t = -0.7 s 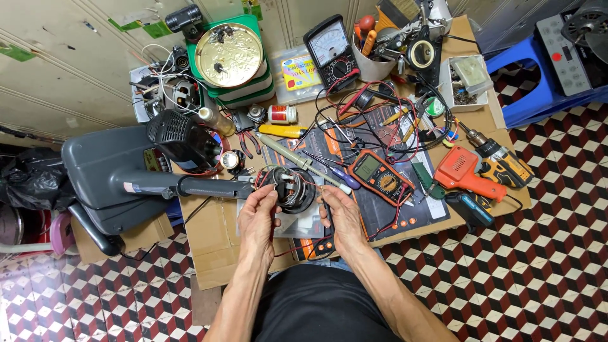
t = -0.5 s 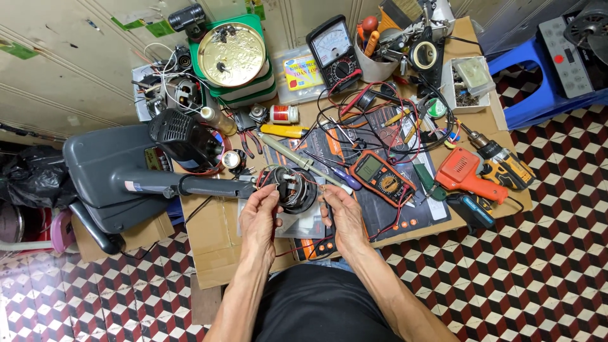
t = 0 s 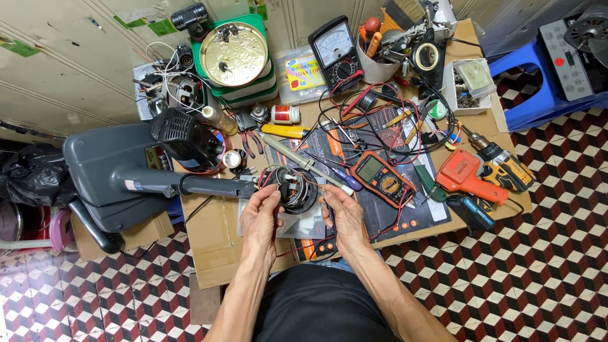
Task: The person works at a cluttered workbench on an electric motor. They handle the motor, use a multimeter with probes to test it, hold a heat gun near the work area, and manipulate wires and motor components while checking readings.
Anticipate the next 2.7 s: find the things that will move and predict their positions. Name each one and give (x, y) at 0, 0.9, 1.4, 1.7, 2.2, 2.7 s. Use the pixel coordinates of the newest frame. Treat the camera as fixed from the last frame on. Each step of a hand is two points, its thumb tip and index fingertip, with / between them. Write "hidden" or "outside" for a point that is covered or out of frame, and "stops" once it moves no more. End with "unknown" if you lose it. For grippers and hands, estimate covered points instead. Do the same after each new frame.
red multimeter probe: hidden hidden hidden (332, 285) (355, 263) (364, 203)
black multimeter probe: (329, 209) (348, 203) hidden hidden hidden (427, 144)
left hand: (278, 193)/(276, 188) (286, 196)/(285, 190) (282, 199)/(279, 193) (297, 238)/(300, 236) (333, 216)/(335, 213) (375, 190)/(379, 192)
right hand: (327, 193)/(322, 187) (345, 187)/(337, 183) (383, 162)/(379, 158) (396, 137)/(399, 131) (383, 141)/(387, 138) (418, 119)/(413, 127)

